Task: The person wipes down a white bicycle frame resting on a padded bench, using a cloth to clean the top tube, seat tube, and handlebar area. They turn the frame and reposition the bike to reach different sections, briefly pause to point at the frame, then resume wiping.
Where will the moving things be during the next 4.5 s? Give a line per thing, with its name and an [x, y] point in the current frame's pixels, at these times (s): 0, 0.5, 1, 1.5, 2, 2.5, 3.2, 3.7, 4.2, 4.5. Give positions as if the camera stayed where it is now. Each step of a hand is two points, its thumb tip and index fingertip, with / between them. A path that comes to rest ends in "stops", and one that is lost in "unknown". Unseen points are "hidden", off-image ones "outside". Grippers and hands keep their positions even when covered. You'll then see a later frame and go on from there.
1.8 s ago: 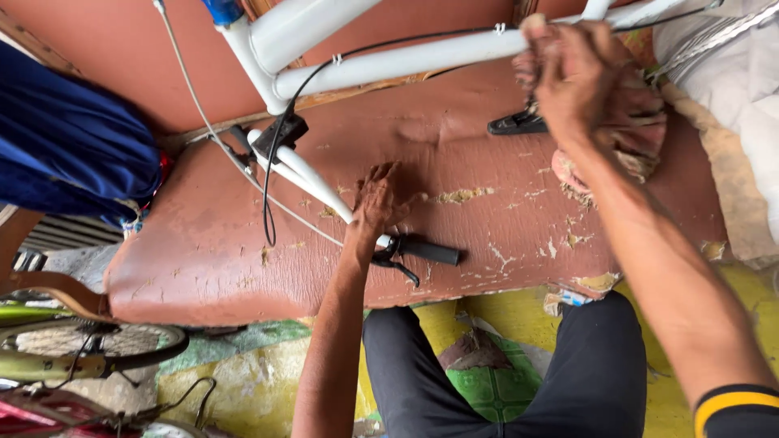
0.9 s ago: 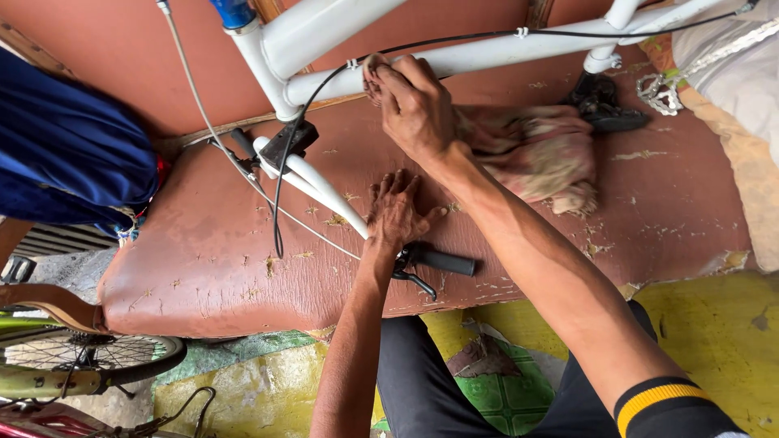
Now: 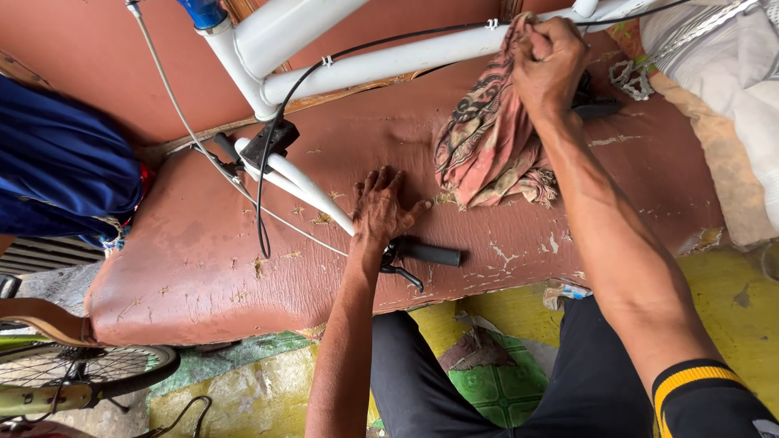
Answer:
pink patterned cloth: [489, 140] [487, 140] [475, 138] [481, 139] [505, 151] [451, 159] [491, 140] [505, 154] [465, 149] [488, 141]
right hand: [526, 34]/[529, 33] [514, 28]/[517, 32] [487, 29]/[491, 34] [490, 31]/[494, 32] [382, 58]/[382, 58] [417, 44]/[423, 51] [518, 23]/[518, 19] [371, 71]/[363, 55] [453, 29]/[448, 27] [516, 33]/[499, 19]

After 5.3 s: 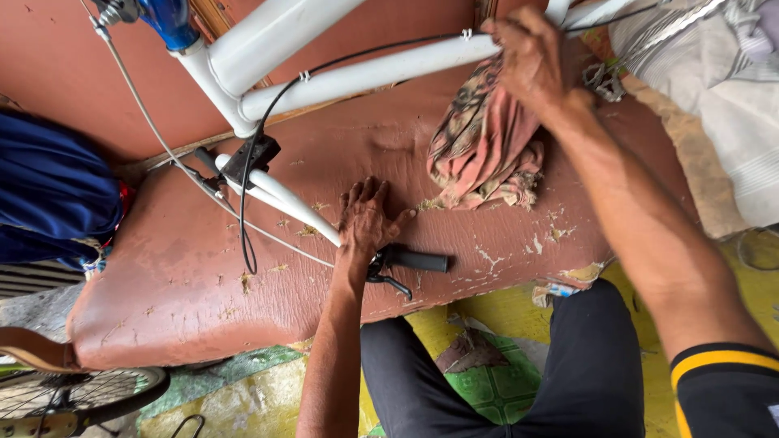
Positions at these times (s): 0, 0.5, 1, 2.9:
pink patterned cloth: [487, 140] [509, 134] [493, 141] [528, 94]
right hand: [513, 18]/[485, 7] [576, 28]/[550, 10] [498, 27]/[481, 14] outside

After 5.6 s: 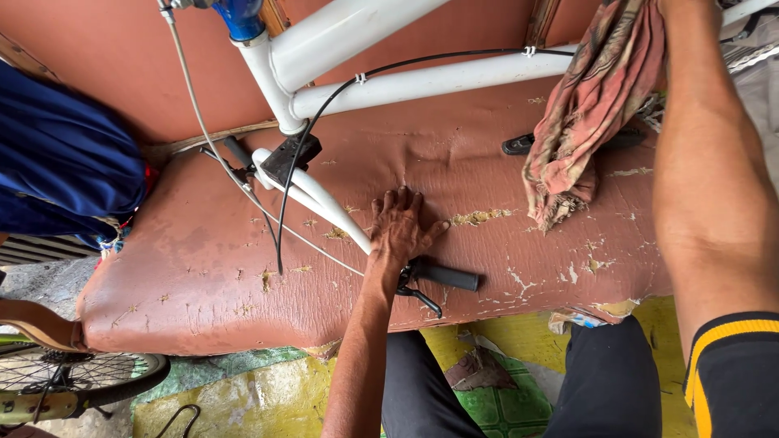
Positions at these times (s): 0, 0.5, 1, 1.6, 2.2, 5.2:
pink patterned cloth: hidden hidden [574, 134] [524, 162] [474, 171] [429, 126]

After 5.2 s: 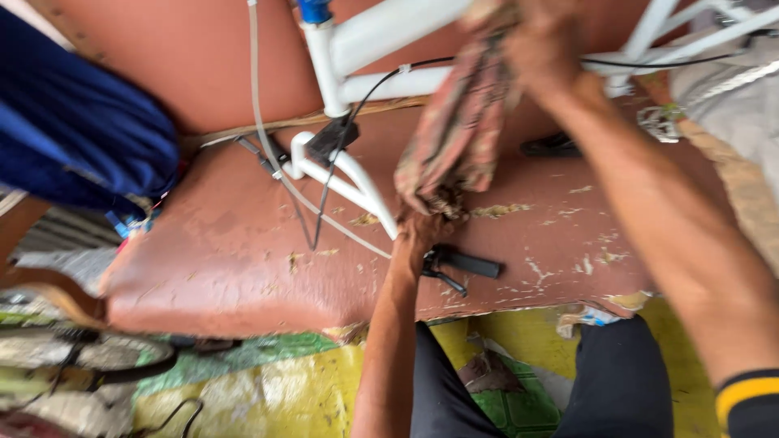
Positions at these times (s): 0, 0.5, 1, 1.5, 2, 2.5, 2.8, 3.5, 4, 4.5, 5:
pink patterned cloth: [460, 122] [543, 200] [541, 203] [570, 202] [564, 218] [560, 232] [554, 238] [640, 221] [626, 170] [605, 191] [549, 164]
left hand: [467, 224]/[444, 192] [467, 220]/[442, 191] [464, 222]/[440, 190] [455, 229]/[437, 192] [468, 230]/[436, 222] [463, 236]/[440, 203] [476, 258]/[457, 219] [609, 108]/[556, 76] outside outside outside
right hand: [530, 7]/outside [553, 139]/[545, 118] [529, 195]/[522, 171] [584, 171]/[588, 156] [583, 190]/[587, 169] [582, 188]/[583, 168] [611, 165]/[612, 146] outside outside outside outside

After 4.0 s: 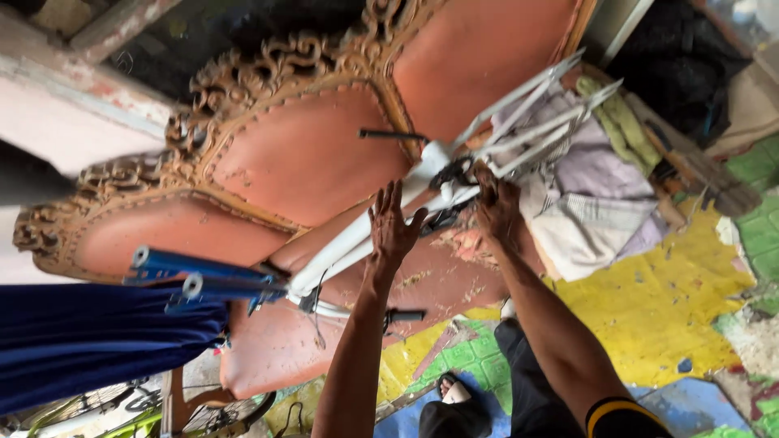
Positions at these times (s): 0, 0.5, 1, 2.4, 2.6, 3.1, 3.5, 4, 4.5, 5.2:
pink patterned cloth: [472, 237] [463, 251] [428, 247] [477, 264] [459, 279] [476, 272] stops
white bicycle frame with blue fork: [359, 231] [359, 231] [359, 231] [359, 231] [359, 231] [313, 253] [327, 247] [361, 221] [381, 219] [263, 271]
left hand: [426, 210]/[399, 181] [429, 193]/[424, 183] [433, 190]/[432, 184] [336, 306]/[331, 303] [296, 316]/[297, 316] [282, 323]/[295, 325] [287, 330]/[297, 332] [301, 309]/[326, 305] [307, 299]/[323, 311] [221, 317]/[235, 327]
right hand: [485, 172]/[487, 163] [480, 183]/[483, 183] [446, 196]/[444, 193] [464, 250]/[461, 231] [399, 268]/[398, 245] [246, 299]/[256, 289] [266, 286]/[281, 290] [302, 269]/[319, 276] [330, 266]/[348, 271] [376, 157]/[396, 204]

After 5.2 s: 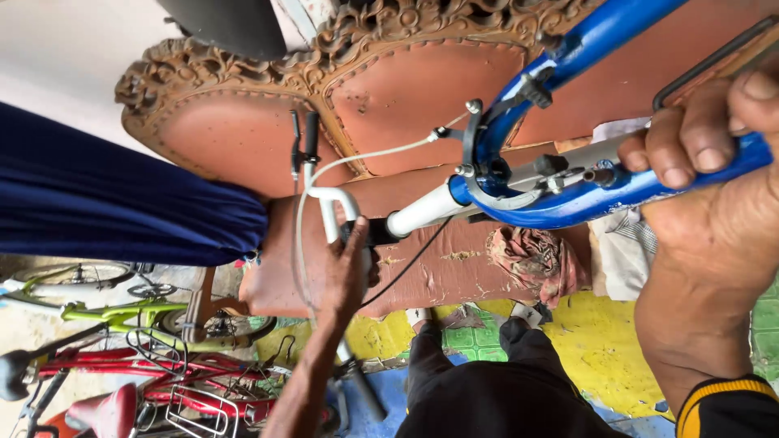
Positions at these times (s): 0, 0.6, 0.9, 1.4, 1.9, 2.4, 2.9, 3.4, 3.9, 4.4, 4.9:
white bicycle frame with blue fork: [511, 183] [330, 278] [276, 304] [328, 283] [411, 255] [503, 226] [630, 169] [703, 131] [661, 166] [663, 139] [667, 119]
left hand: [361, 221]/[362, 236] [193, 308]/[208, 325] [131, 337]/[157, 359] [171, 317]/[191, 353] [270, 318]/[272, 330] [444, 327]/[374, 298] [659, 229]/[578, 222] [713, 155]/[661, 127] [753, 114]/[737, 79] [715, 88]/[750, 60] [716, 314]/[727, 298]
right hand: [747, 104]/[736, 156] [539, 192]/[541, 220] [446, 216]/[455, 227] [572, 205]/[574, 202] [633, 182]/[632, 166] [663, 164]/[662, 134] [754, 178]/[755, 127] outside [696, 106]/outside [685, 53]/[743, 14] [750, 28]/outside

